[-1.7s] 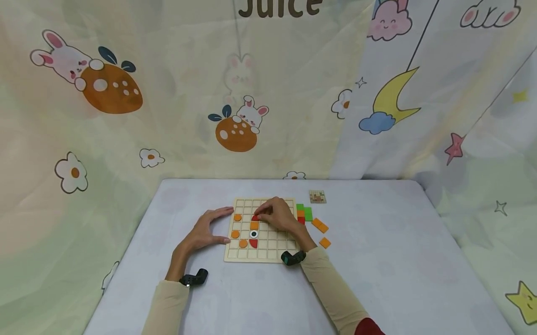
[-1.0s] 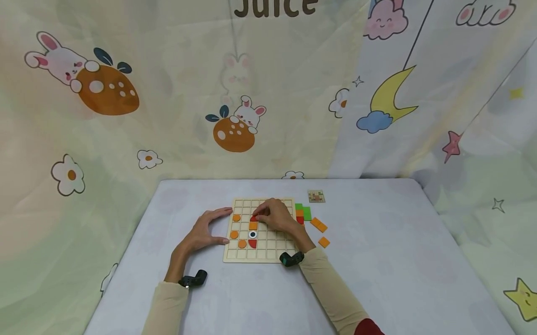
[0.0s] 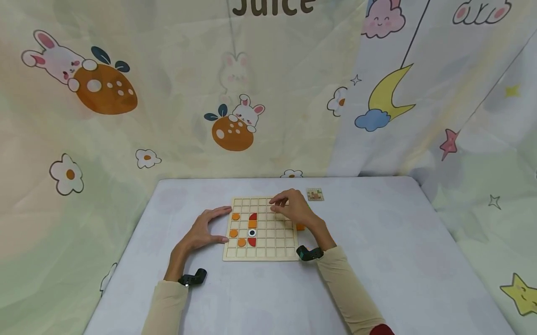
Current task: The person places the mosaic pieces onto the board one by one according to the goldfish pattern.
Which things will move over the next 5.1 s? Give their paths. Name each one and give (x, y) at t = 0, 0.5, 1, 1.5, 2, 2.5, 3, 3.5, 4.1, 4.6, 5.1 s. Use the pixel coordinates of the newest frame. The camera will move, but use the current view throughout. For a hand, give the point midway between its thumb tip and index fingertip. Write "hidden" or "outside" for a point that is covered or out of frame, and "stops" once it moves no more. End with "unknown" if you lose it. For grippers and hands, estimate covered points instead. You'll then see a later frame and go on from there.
orange square tile: (321, 226) (321, 226) (321, 226) (321, 226) (321, 224) (322, 220) (314, 221) (303, 224) (292, 229) (281, 233) (270, 238)
right hand: (272, 207) (298, 211) (319, 221) (325, 228) (325, 228) (325, 223) (316, 223) (307, 227) (295, 233) (284, 237) (272, 241)

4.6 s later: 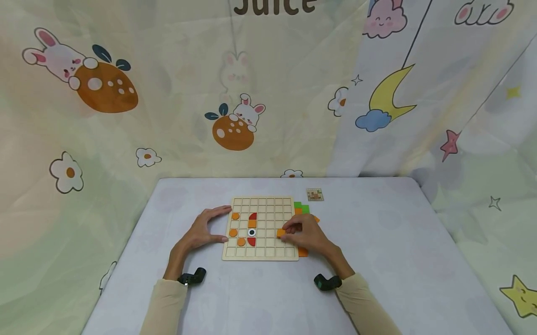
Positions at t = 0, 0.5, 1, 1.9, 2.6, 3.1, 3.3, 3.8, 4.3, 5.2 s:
orange square tile: (281, 233) (270, 237) (263, 241) stops
right hand: (283, 237) (272, 241) (266, 244) (264, 244) (263, 244) (279, 231) (289, 227) (308, 224) (316, 223) (318, 223)

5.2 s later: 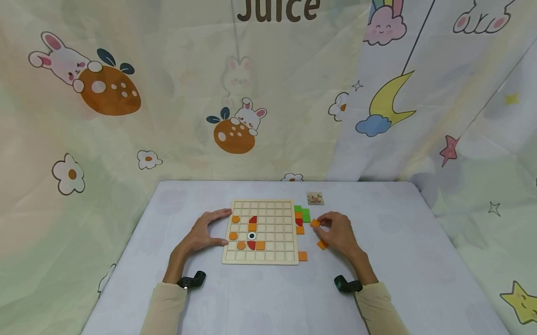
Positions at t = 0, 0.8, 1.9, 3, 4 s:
orange square tile: (315, 223) (308, 223) (286, 229) (272, 233) (262, 237)
right hand: (318, 227) (311, 227) (290, 232) (274, 237) (264, 238)

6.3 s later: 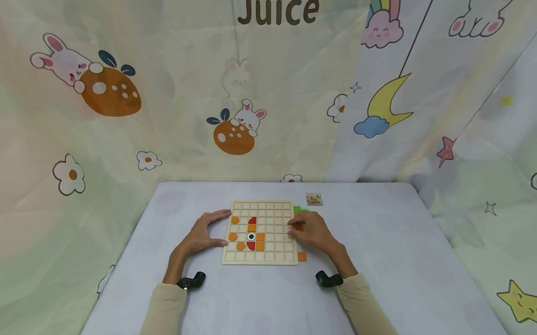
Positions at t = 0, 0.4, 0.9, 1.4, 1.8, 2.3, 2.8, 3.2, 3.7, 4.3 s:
orange square tile: (300, 230) (300, 230) (299, 231) (300, 232) (300, 232) (300, 230) (298, 229) (294, 229) (288, 228) (282, 228)
right hand: (290, 231) (299, 232) (303, 234) (304, 235) (305, 236) (304, 233) (301, 232) (298, 231) (292, 231) (285, 231)

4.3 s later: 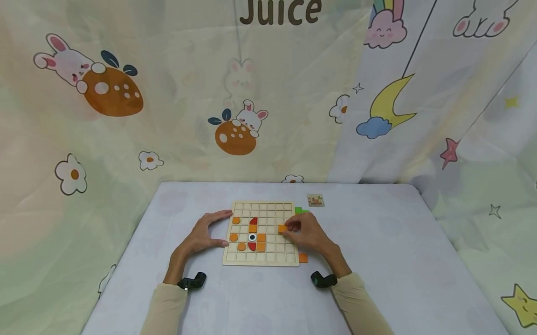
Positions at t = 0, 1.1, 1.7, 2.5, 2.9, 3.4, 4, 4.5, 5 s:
orange square tile: (283, 229) (270, 229) (264, 228) stops
right hand: (286, 232) (273, 232) (267, 231) (266, 231) (265, 231) (267, 230) (286, 229) (302, 234) (317, 243)

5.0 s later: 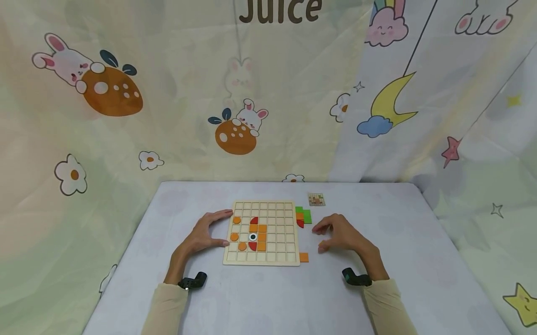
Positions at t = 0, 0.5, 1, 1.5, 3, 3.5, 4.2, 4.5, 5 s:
orange square tile: (324, 245) (324, 245) (320, 244) (310, 240) (288, 245) (278, 246) (272, 246) stops
right hand: (318, 243) (325, 246) (323, 247) (312, 245) (289, 249) (280, 249) (273, 249) stops

